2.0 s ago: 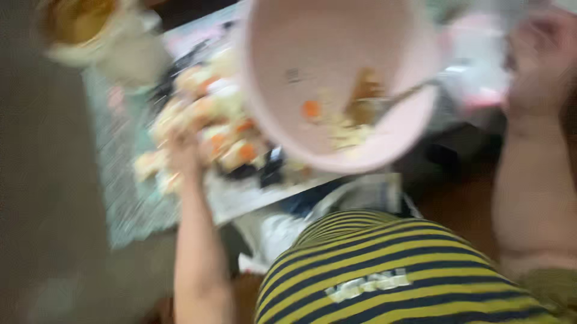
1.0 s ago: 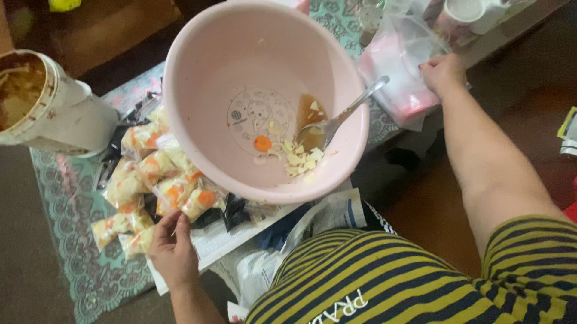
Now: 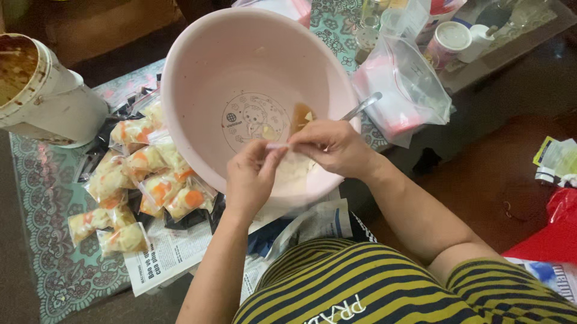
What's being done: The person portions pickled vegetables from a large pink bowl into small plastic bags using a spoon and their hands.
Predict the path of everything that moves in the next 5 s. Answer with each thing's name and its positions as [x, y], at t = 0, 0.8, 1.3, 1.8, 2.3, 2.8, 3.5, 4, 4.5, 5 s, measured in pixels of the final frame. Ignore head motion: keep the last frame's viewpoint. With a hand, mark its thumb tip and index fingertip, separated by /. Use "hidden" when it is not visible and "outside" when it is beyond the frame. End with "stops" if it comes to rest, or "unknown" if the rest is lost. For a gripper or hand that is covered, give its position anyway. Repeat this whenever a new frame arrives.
metal spoon: [357, 110] [357, 110] [357, 110] [357, 110] [357, 110] [329, 132] [277, 95] [267, 105] [262, 134] [289, 134]
small clear zip bag: [284, 164] [280, 147] [287, 154] [285, 150] [295, 137] [232, 119] [212, 120] [214, 120] [211, 119] [216, 118]
left hand: [280, 149]/[274, 144] [283, 141]/[286, 136] [285, 148]/[291, 152] [280, 146]/[277, 150] [300, 153]/[295, 146] [246, 129]/[236, 131] [228, 129]/[218, 133] stops
right hand: [299, 147]/[294, 138] [296, 147]/[288, 137] [293, 149]/[290, 144] [297, 144]/[291, 134] [305, 132]/[300, 127] [362, 113]/[368, 94] [295, 101]/[293, 96] [288, 113]/[284, 109] [286, 144]/[277, 138] [311, 142]/[306, 135]

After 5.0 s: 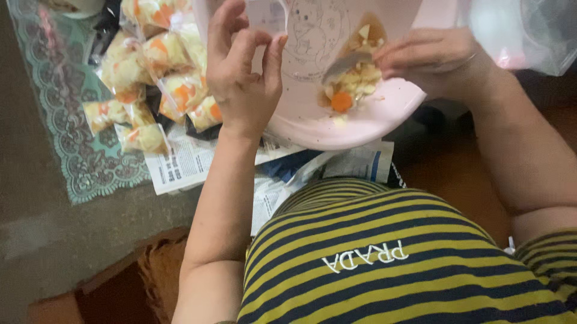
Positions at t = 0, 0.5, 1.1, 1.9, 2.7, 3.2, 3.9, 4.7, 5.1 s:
metal spoon: [370, 61] [352, 85] [399, 7] [365, 61] outside [393, 2] [345, 17] outside outside
small clear zip bag: [266, 18] [266, 27] [270, 28] [279, 25] [318, 50] [329, 67] [328, 55] [315, 55] [297, 53]
left hand: [281, 35]/[265, 40] [282, 36]/[266, 43] [286, 42]/[269, 47] [291, 35]/[272, 42] [313, 65]/[308, 58] [334, 72]/[325, 69] [331, 59]/[316, 59] [326, 52]/[308, 50] [309, 35]/[287, 36]
right hand: [384, 78]/[380, 66] [358, 78]/[364, 76] [425, 2]/[427, 4] [383, 40]/[379, 43] outside unknown

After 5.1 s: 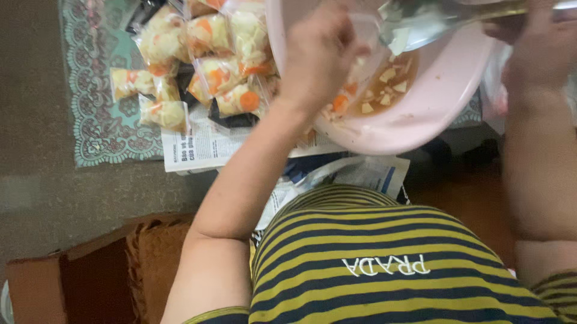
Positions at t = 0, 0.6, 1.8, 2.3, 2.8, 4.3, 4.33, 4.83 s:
metal spoon: [455, 15] [393, 98] [387, 82] [468, 32] [453, 42] [464, 27] [464, 28] [443, 44]
small clear zip bag: [353, 63] [321, 55] [327, 57] [352, 75] [370, 85] [385, 89] [387, 89] [359, 48]
left hand: [369, 49]/[348, 46] [326, 29]/[304, 32] [336, 29]/[322, 28] [348, 55]/[348, 55] [351, 98]/[355, 96] [377, 90]/[380, 86] [378, 91]/[384, 87] [351, 51]/[345, 47]
right hand: [516, 9]/[502, 10] [411, 101]/[403, 96] [411, 61]/[407, 61] outside [480, 15]/[479, 24] [530, 16]/[515, 26] [531, 13]/[515, 24] [493, 23]/[480, 35]

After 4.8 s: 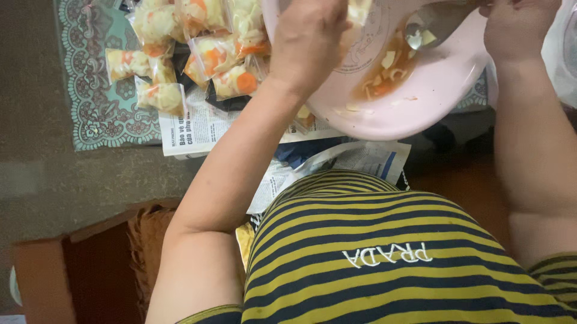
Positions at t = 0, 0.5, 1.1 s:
metal spoon: [448, 16] [437, 32] [385, 67]
small clear zip bag: [355, 20] [334, 36] [336, 45]
left hand: [347, 23]/[340, 19] [329, 31]/[320, 26] [335, 30]/[324, 25]
right hand: outside/[488, 5] outside/[462, 10] [421, 11]/[412, 32]

